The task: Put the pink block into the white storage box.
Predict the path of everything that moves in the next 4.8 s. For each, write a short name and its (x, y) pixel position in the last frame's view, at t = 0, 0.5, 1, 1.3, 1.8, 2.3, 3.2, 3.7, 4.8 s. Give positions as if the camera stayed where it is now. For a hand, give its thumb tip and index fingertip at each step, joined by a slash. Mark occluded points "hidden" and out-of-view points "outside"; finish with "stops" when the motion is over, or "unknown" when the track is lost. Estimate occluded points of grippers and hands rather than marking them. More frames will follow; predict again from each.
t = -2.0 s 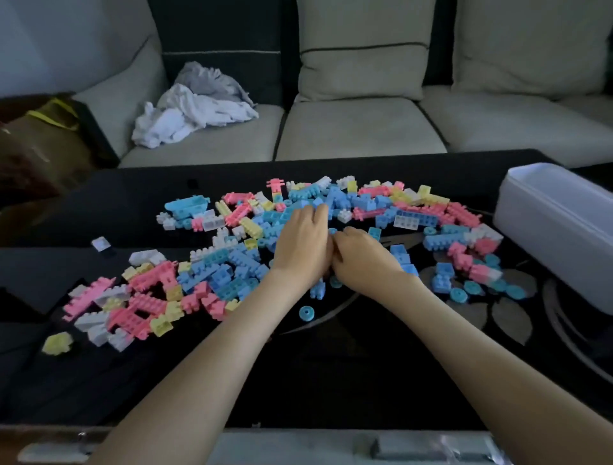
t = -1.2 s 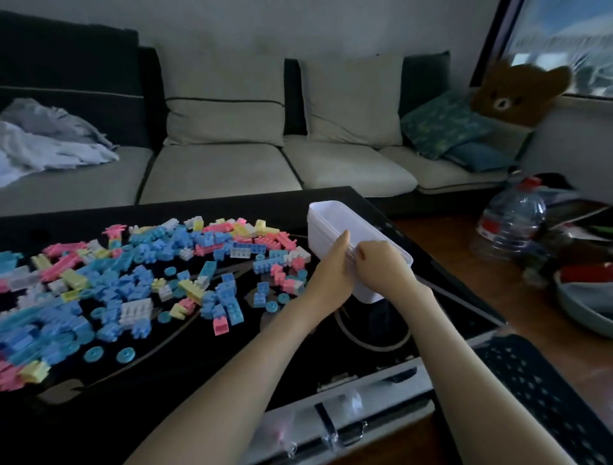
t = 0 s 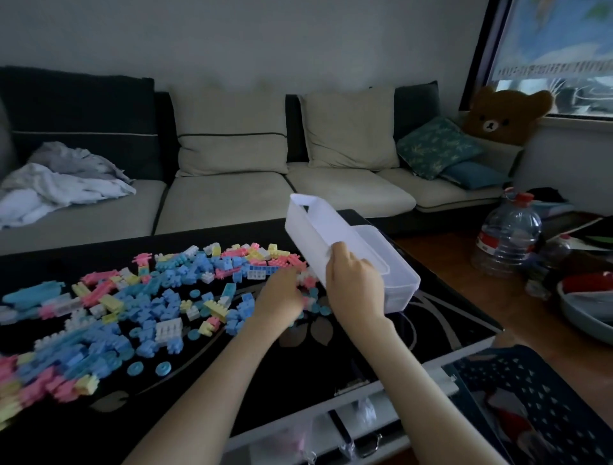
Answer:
white storage box: (333, 240) (356, 287) (356, 298) stops
pink square block: hidden hidden hidden (249, 341) (278, 298) (290, 299) hidden hidden hidden
small pink block: (300, 300) (300, 300) (300, 300) (300, 300) (292, 302) (321, 271) (352, 311) stops
left hand: (296, 289)/(302, 269) (281, 320)/(283, 291) (245, 343)/(252, 323) (253, 341)/(244, 341) (276, 292)/(272, 282) (290, 296)/(287, 297) (350, 275)/(353, 277) (221, 303)/(228, 297) (208, 302)/(216, 304)
right hand: (337, 295)/(338, 277) (352, 309)/(349, 297) (303, 309)/(298, 281) (299, 311)/(299, 282) (294, 308)/(287, 288) (324, 266)/(319, 259) (359, 269)/(350, 251) (299, 290)/(292, 271) (289, 282)/(287, 279)

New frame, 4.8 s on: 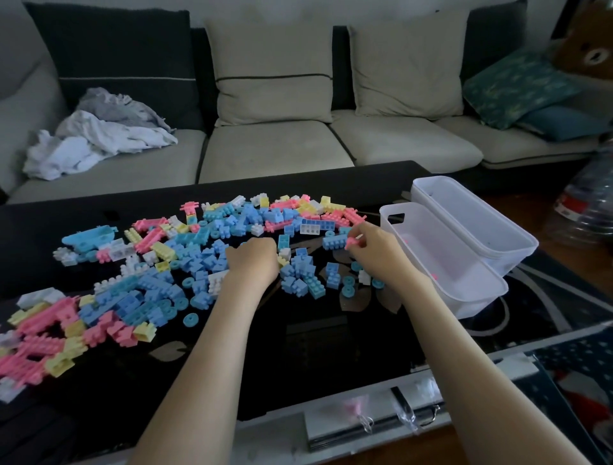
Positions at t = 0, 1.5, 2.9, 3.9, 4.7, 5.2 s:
small pink block: (352, 242) (405, 214) (435, 265) stops
pink studded block: hidden hidden (346, 213) (342, 217) (399, 198) (413, 248)
left hand: (262, 256)/(269, 257) (366, 206)/(360, 207) (331, 233)/(329, 222) (324, 227)/(340, 211) (333, 243)/(332, 243) (347, 246)/(331, 212)
right hand: (353, 238)/(348, 235) (408, 214)/(397, 202) (361, 229)/(362, 199) (352, 220)/(355, 213) (426, 202)/(413, 208) (421, 204)/(409, 207)

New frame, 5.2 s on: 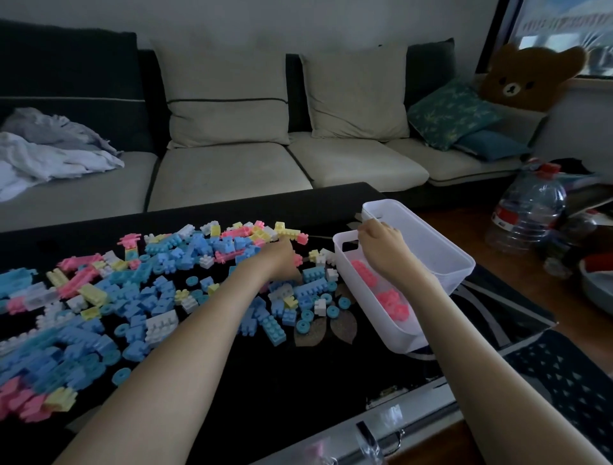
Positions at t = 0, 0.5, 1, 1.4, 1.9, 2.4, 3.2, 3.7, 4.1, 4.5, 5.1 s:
long pink block: (297, 259) (300, 241) (368, 242) (379, 288) (379, 288) hidden hidden hidden hidden hidden hidden
small pink block: hidden (262, 286) (262, 286) (262, 286) (368, 242) hidden hidden hidden hidden hidden hidden
long pink brick: (228, 255) (228, 255) hidden hidden hidden hidden hidden (238, 263) (232, 257) (321, 237) hidden
tiny pink cube block: hidden hidden (284, 248) (284, 248) (284, 248) (284, 248) (274, 250) (269, 256) (274, 250) (350, 237) hidden
left hand: (301, 275)/(284, 240) (309, 238)/(299, 235) (282, 229)/(292, 224) (260, 282)/(266, 282) (374, 231)/(373, 230) (238, 243)/(251, 235) (240, 249)/(220, 247) (238, 259)/(229, 242) (223, 233)/(224, 236) (309, 216)/(314, 215) (344, 245)/(351, 245)
right hand: (369, 230)/(358, 232) (319, 250)/(315, 224) (374, 245)/(380, 236) (366, 243)/(356, 242) (392, 240)/(381, 229) (305, 230)/(308, 193) (271, 247)/(281, 238) (266, 256)/(261, 251) (273, 247)/(269, 247) (350, 235)/(343, 241) (376, 251)/(362, 236)

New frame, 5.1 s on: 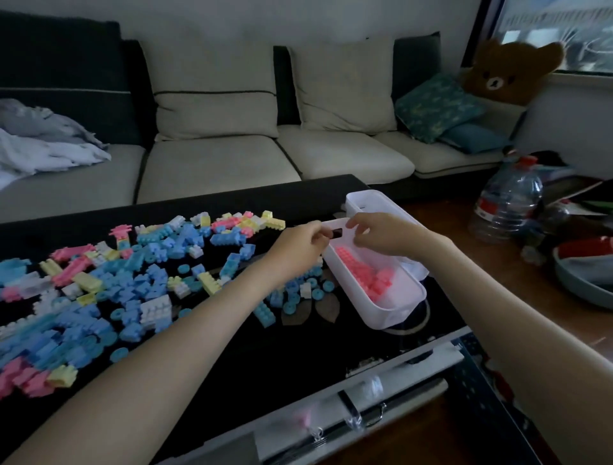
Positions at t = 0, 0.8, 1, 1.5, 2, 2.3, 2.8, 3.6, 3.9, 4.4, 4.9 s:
small pink block: (246, 232) (242, 230) (247, 235) (254, 232) (326, 224) hidden hidden hidden hidden hidden hidden
pink ridged block: (225, 223) (225, 223) (225, 223) (233, 234) (255, 217) (348, 244) (349, 249) (350, 257) stops
left hand: (326, 232)/(334, 232) (209, 227)/(224, 214) (214, 230)/(227, 227) (214, 236)/(228, 239) (251, 217)/(253, 210) (345, 238)/(345, 224) (256, 228)/(260, 223) (172, 242)/(175, 247) (201, 240)/(201, 248) (251, 267)/(250, 265) (25, 350)/(33, 328)
right hand: (356, 237)/(344, 223) (253, 234)/(242, 223) (248, 236)/(248, 230) (257, 232)/(256, 228) (327, 225)/(330, 220) (360, 236)/(360, 224) (290, 226)/(286, 210) (245, 220)/(238, 206) (249, 215)/(245, 190) (328, 243)/(334, 219) (81, 354)/(81, 314)

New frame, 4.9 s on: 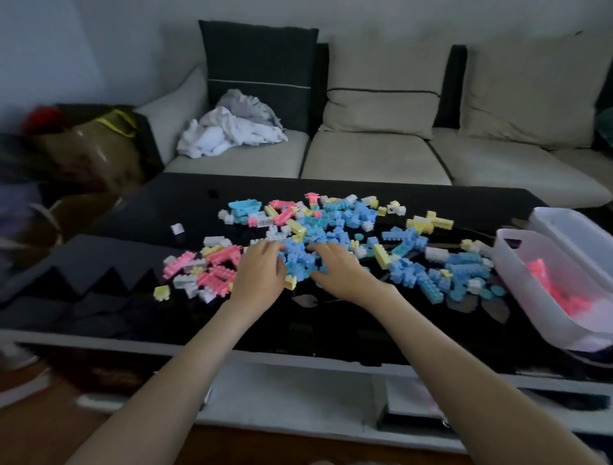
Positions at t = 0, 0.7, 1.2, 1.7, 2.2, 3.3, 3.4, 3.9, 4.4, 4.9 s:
bunch of long pink blocks: (217, 279) (225, 277) (230, 269) (230, 265) (230, 262) (192, 240) (195, 239) (234, 257) (278, 244) (522, 246)
bunch of small pink blocks: (263, 272) (262, 270) (259, 273) (260, 274) (284, 273) (268, 280) (268, 281) (278, 270) (348, 247) (557, 274)
left hand: (281, 256)/(283, 245) (235, 277)/(217, 270) (220, 286)/(226, 266) (221, 282)/(220, 272) (211, 286)/(218, 249) (205, 233)/(195, 231) (207, 237)/(200, 233) (226, 268)/(226, 268) (277, 241)/(273, 237) (518, 247)/(503, 255)
right hand: (309, 270)/(307, 245) (270, 274)/(271, 263) (270, 280)/(256, 268) (279, 284)/(258, 263) (294, 269)/(291, 264) (265, 278)/(275, 269) (263, 280)/(274, 271) (271, 267)/(285, 273) (343, 241)/(352, 243) (557, 265)/(558, 276)

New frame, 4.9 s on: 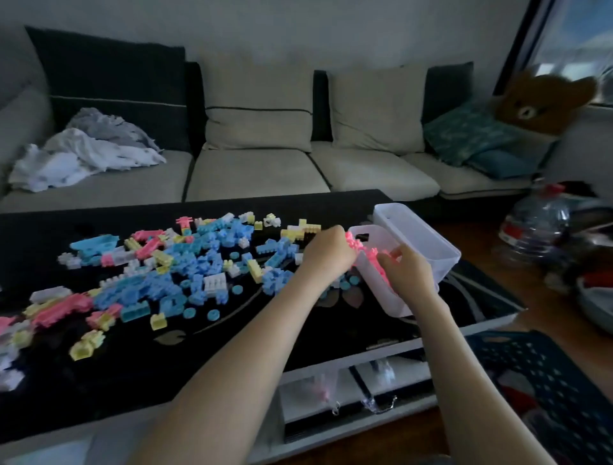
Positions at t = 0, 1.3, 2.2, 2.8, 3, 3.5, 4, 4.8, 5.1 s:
bunch of long pink blocks: (354, 242) (378, 259) (373, 255) (373, 255) (373, 255) hidden hidden hidden hidden
long pink block: outside outside outside outside outside outside outside outside (6, 319)
small pink block: hidden hidden (104, 317) (104, 317) (104, 317) (104, 317) (125, 317) hidden hidden
left hand: (353, 243)/(344, 251) (387, 231)/(364, 230) (294, 256)/(301, 255) (130, 314)/(141, 298) (58, 330)/(73, 311) outside outside outside (2, 341)/(17, 323)
right hand: (383, 252)/(386, 260) (401, 265)/(392, 245) (371, 259)/(372, 248) (168, 316)/(164, 293) (133, 326)/(132, 298) (122, 321)/(103, 303) (119, 314)/(120, 307) (92, 307)/(88, 308) (95, 284)/(84, 275)

